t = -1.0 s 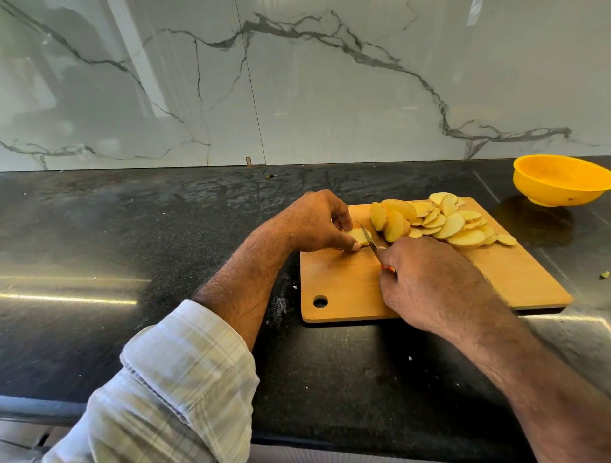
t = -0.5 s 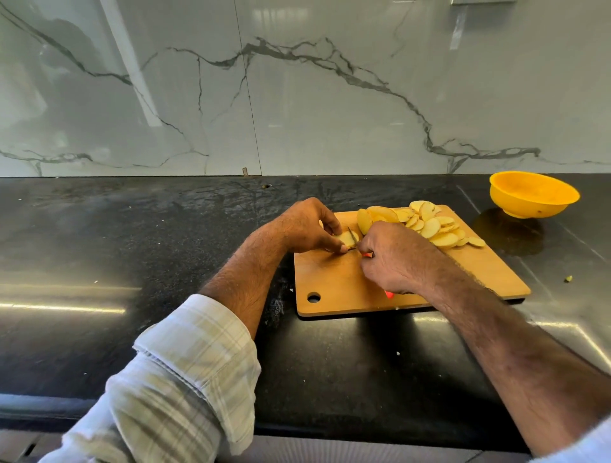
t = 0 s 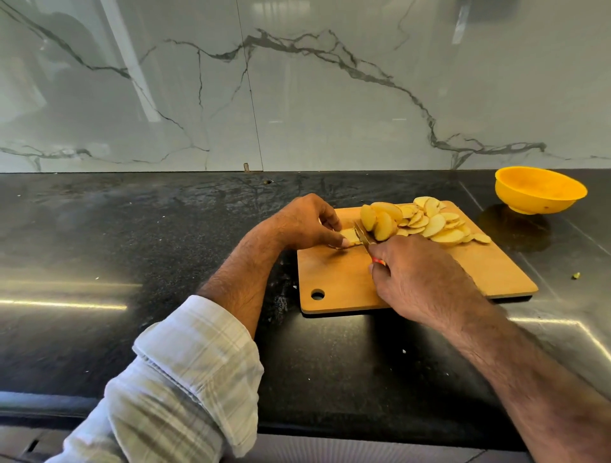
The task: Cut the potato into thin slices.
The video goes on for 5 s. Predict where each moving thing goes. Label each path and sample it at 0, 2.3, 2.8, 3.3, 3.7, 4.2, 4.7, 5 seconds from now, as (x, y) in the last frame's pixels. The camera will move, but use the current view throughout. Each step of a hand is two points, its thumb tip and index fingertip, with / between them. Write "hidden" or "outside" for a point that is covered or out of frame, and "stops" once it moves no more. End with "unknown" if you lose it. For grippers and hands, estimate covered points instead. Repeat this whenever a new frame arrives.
small knife with red-orange handle: (373, 254) (348, 255) (351, 260) (340, 252) (343, 256) (379, 253) (364, 260) (364, 253)
bunch of chopped potato pieces: (351, 237) (345, 237) (345, 238) (342, 236) (345, 238) (347, 237) (334, 239) (323, 243)
left hand: (346, 240)/(340, 230) (331, 241)/(329, 235) (331, 242)/(327, 235) (326, 241)/(325, 238) (327, 241)/(325, 236) (324, 215)/(319, 215) (315, 212)/(312, 214) (314, 218)/(313, 221)
right hand: (364, 261)/(364, 250) (337, 281)/(346, 261) (343, 292)/(349, 268) (335, 273)/(340, 256) (339, 278)/(342, 267) (378, 257)/(384, 256) (357, 268)/(363, 267) (356, 260)/(353, 238)

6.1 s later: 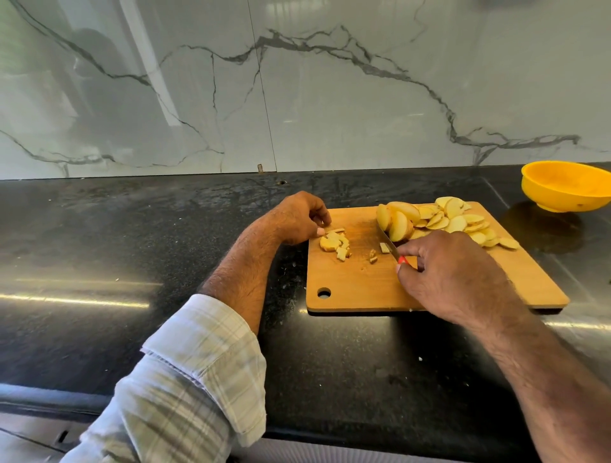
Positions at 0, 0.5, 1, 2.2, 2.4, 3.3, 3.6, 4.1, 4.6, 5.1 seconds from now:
small knife with red-orange handle: (398, 255) (395, 264) (391, 264) (419, 236) (410, 239) (407, 243) (406, 249) (405, 250) (394, 254) (387, 254)
thick potato slice: (383, 217) (383, 217) (383, 217) (384, 214) (383, 215) (382, 217) (381, 220) (378, 218) (375, 218) (364, 224)
left hand: (320, 231)/(328, 222) (316, 232)/(316, 215) (319, 223)/(330, 216) (392, 229)/(387, 201) (385, 231)/(379, 203) (382, 219)/(377, 204) (375, 219)/(379, 210) (368, 218)/(368, 212) (369, 215)/(367, 212) (360, 220)/(362, 217)
right hand: (391, 257)/(390, 238) (382, 266)/(384, 257) (378, 266)/(380, 253) (408, 236)/(415, 228) (399, 239)/(404, 225) (397, 242)/(401, 227) (395, 248)/(398, 234) (392, 250)/(399, 236) (383, 259)/(389, 244) (385, 263)/(392, 257)

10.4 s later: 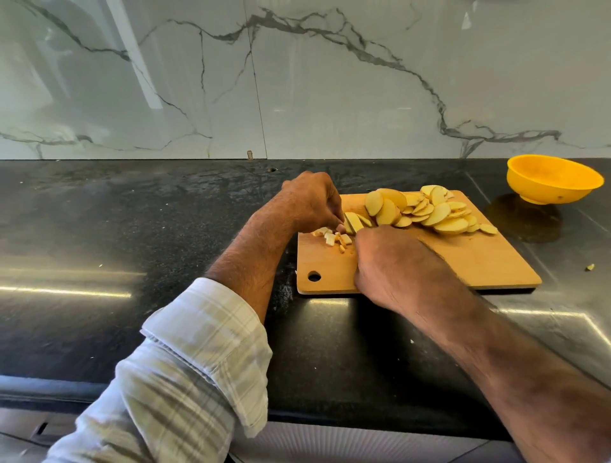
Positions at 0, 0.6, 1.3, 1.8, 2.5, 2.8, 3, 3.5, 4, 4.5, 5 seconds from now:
small knife with red-orange handle: hidden hidden (356, 244) (359, 249) (392, 240) (394, 241) (397, 240) (396, 240) (393, 242) (389, 241) (388, 239)
left hand: (345, 226)/(341, 222) (341, 224)/(341, 222) (339, 223)/(340, 220) (341, 225)/(340, 221) (368, 227)/(347, 210) (366, 223)/(348, 206) (375, 221)/(352, 201) (365, 229)/(355, 208) (353, 227)/(351, 206) (356, 228)/(353, 208) (355, 226)/(355, 211)

